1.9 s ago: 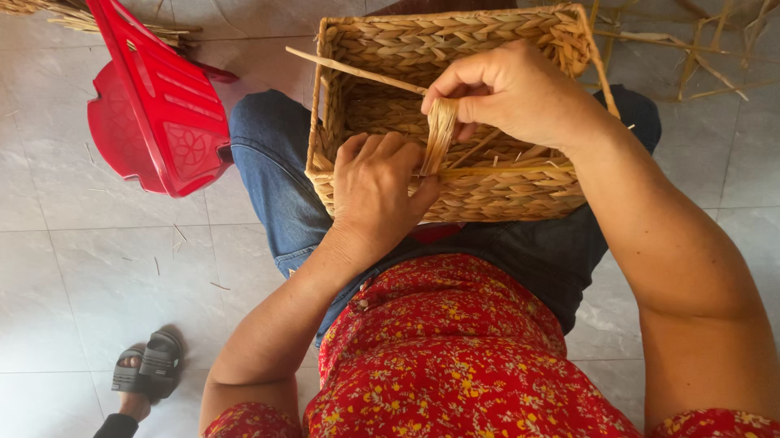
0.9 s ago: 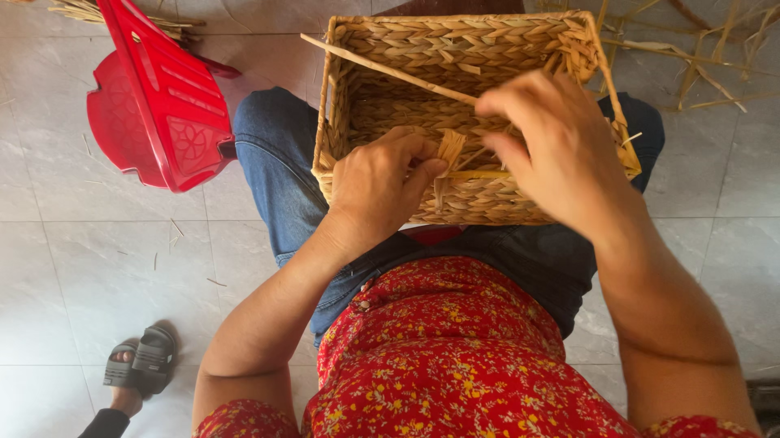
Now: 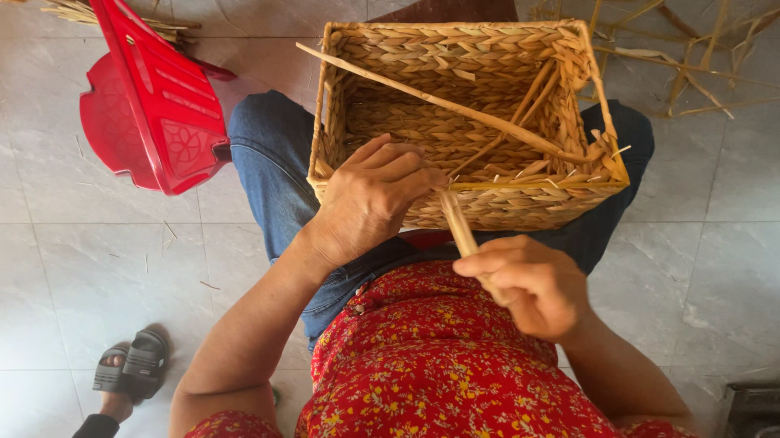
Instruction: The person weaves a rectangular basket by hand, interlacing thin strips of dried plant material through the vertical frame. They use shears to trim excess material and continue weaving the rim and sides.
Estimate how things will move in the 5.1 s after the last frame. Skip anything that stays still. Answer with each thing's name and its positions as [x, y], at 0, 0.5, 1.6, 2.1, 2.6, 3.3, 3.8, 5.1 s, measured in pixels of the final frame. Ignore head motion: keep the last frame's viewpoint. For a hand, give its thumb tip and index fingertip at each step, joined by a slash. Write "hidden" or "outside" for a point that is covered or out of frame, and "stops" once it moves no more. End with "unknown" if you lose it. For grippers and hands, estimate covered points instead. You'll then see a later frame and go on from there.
short flat dried strip: [461, 231] [450, 117] [448, 151] [449, 159] [453, 165] [453, 162] [453, 164] [475, 208]
left hand: [429, 194]/[439, 177] [447, 169]/[433, 170] [443, 192]/[430, 162] [444, 194]/[427, 162] [443, 193]/[425, 162] [446, 174]/[436, 166] [448, 167]/[433, 179] [442, 195]/[447, 172]
right hand: [497, 279]/[502, 273] [479, 64]/[469, 43] [454, 139]/[447, 134] [448, 155]/[439, 148] [458, 169]/[451, 158] [459, 176]/[447, 174] [467, 198]/[477, 188] [492, 224]/[492, 217]

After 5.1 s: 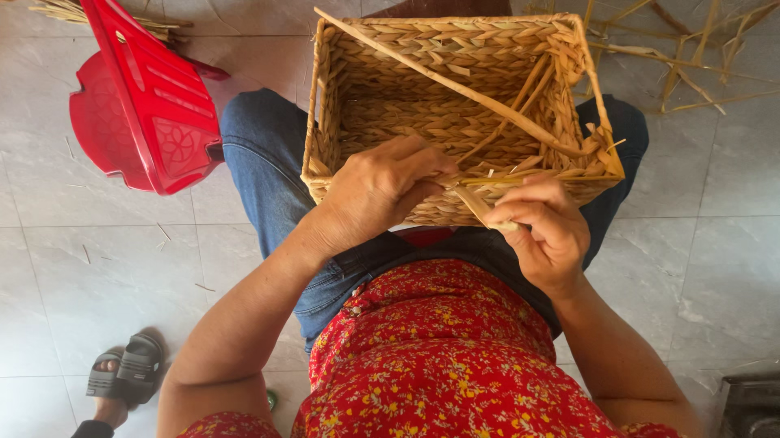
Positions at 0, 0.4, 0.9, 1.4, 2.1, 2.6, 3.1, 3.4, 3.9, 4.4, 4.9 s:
short flat dried strip: [475, 204] [485, 177] [478, 122] [464, 154] [452, 155] [457, 157] [463, 167] [457, 183] [492, 176] [480, 148] [467, 163]
left hand: [443, 191]/[447, 169] [448, 183]/[446, 169] [460, 171]/[447, 169] [447, 186]/[441, 165] [443, 184]/[430, 159] [449, 175]/[434, 163] [459, 163]/[437, 169] [449, 164]/[434, 154] [451, 188]/[457, 170] [475, 160]/[462, 157] [471, 194]/[460, 146]
right hand: [492, 221]/[492, 214] [507, 168]/[513, 170] [498, 93]/[499, 66] [474, 140]/[460, 127] [441, 145]/[438, 141] [453, 157]/[442, 153] [479, 191]/[490, 168] [460, 195]/[469, 201] [525, 154]/[541, 157] [491, 144]/[477, 125] [479, 154]/[467, 138]

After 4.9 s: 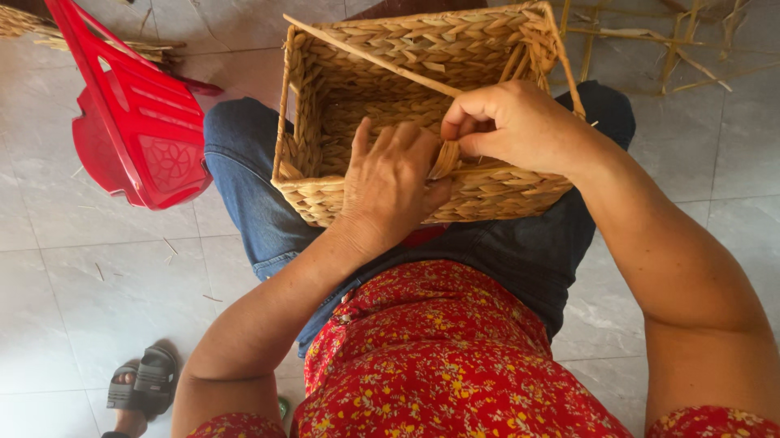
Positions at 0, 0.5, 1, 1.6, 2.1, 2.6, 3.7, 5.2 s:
short flat dried strip: [446, 158] [450, 164] [450, 161] [449, 158] [450, 155] [448, 163] [461, 182] hidden
long dried plant strip: [419, 79] [419, 79] [419, 79] [419, 79] [419, 79] [419, 79] [419, 79] [412, 23]
left hand: [452, 189]/[437, 142] [439, 180]/[439, 161] [440, 180]/[427, 163] [444, 169]/[426, 160] [450, 162]/[430, 165] [445, 154]/[427, 160] [435, 183]/[447, 164] [461, 161]/[449, 156]
right hand: [457, 149]/[445, 134] [455, 167]/[448, 158] [455, 162]/[442, 164] [457, 164]/[449, 163] [461, 164]/[451, 163] [455, 195]/[466, 176] [466, 196]/[486, 199] [511, 105]/[510, 97]

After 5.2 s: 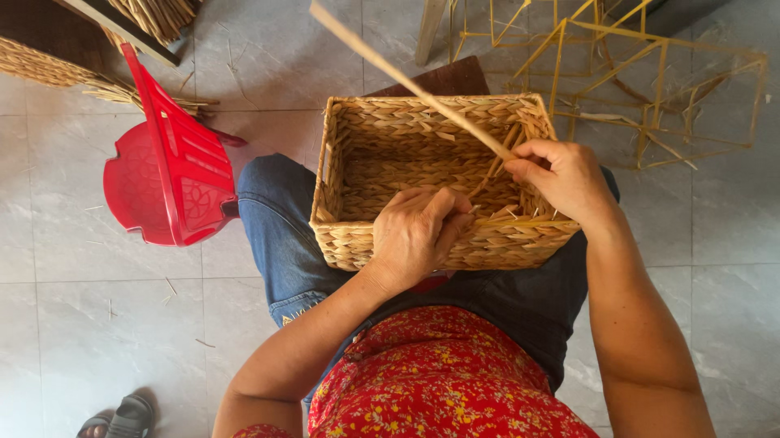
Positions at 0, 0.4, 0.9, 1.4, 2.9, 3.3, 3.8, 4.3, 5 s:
rectangular woven basket: [444, 183] [441, 173] [444, 170] [428, 163] [444, 179] stops
long dried plant strip: [429, 100] [421, 169] [421, 169] [421, 169] [399, 162] [404, 157] [407, 161] [414, 129] [365, 184]
metal shears: hidden hidden hidden outside [677, 190] [634, 194] [622, 196] [634, 130] outside
left hand: [469, 213]/[459, 208] [466, 210]/[459, 210] [463, 240]/[466, 230] [471, 254]/[471, 247] [490, 185]/[471, 184] [502, 181]/[488, 174] [499, 180]/[489, 172] [460, 121]/[452, 103] [373, 168]/[374, 174]
right hand: [510, 166]/[509, 160] [566, 125]/[555, 126] outside outside [705, 249]/[703, 173] [670, 226]/[656, 172] [664, 209]/[656, 189] [623, 193]/[640, 129] [459, 28]/outside

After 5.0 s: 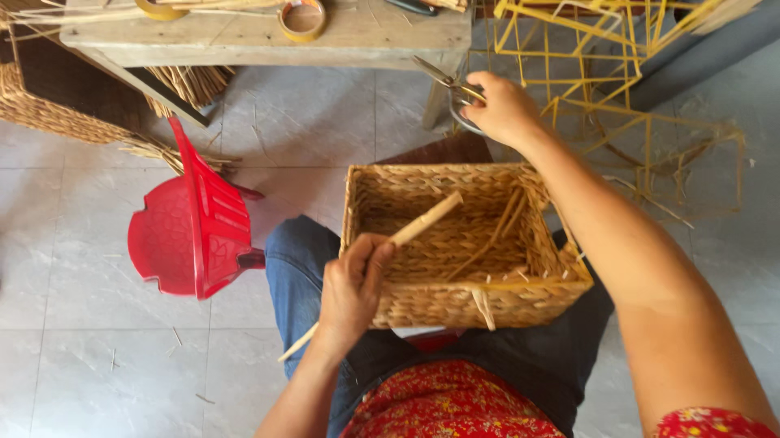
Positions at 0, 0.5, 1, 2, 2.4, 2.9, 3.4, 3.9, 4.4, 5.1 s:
long dried plant strip: [380, 253] [388, 285] [381, 248] [471, 370] [446, 372] [424, 349] [434, 334] [474, 348] [481, 340] [493, 354]
metal shears: [453, 86] [394, 29] [407, 19] hidden hidden hidden hidden hidden hidden hidden
left hand: [389, 243]/[390, 247] [394, 270]/[396, 273] [388, 239]/[394, 249] [498, 408]/[485, 415] [443, 394]/[440, 387] [410, 360]/[408, 352] [379, 361]/[379, 343] [474, 359]/[473, 348] [480, 357]/[481, 346] [494, 378]/[493, 372]
right hand: [465, 111]/[469, 84] [416, 50]/[412, 25] [444, 169]/[432, 151] [488, 387]/[501, 390] [571, 383]/[567, 389] [504, 357]/[502, 341] [558, 339]/[566, 335] [526, 340]/[524, 315] [507, 351]/[505, 330] [504, 364]/[513, 356]

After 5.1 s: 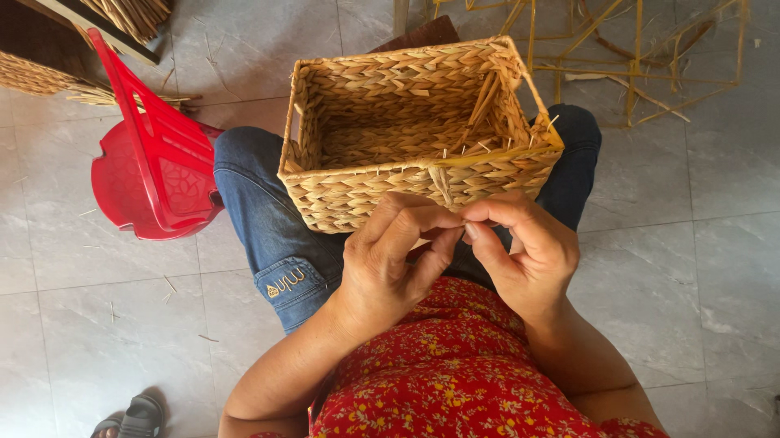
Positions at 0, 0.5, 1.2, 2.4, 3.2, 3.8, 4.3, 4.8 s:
rectangular woven basket: [417, 136] [417, 136] [417, 136] [417, 136] [417, 136] [402, 130] [407, 130] [409, 130]
long dried plant strip: [461, 223] [438, 216] [312, 173] [219, 175] [371, 186] [457, 179] [526, 174] [514, 175]
thin split dried strip: hidden hidden [583, 168] [661, 78] hidden hidden hidden hidden
left hand: [456, 231]/[450, 216] [419, 216]/[418, 203] [119, 179]/[132, 180] [16, 206]/[17, 186] [195, 190]/[198, 194] [417, 175]/[417, 159] [411, 176]/[430, 158] [430, 174]/[432, 163]
right hand: [469, 221]/[475, 208] [504, 193]/[491, 191] [750, 166]/[738, 176] outside [605, 175]/[611, 171] [690, 201]/[704, 198] [455, 179]/[459, 169] [464, 185]/[465, 170]

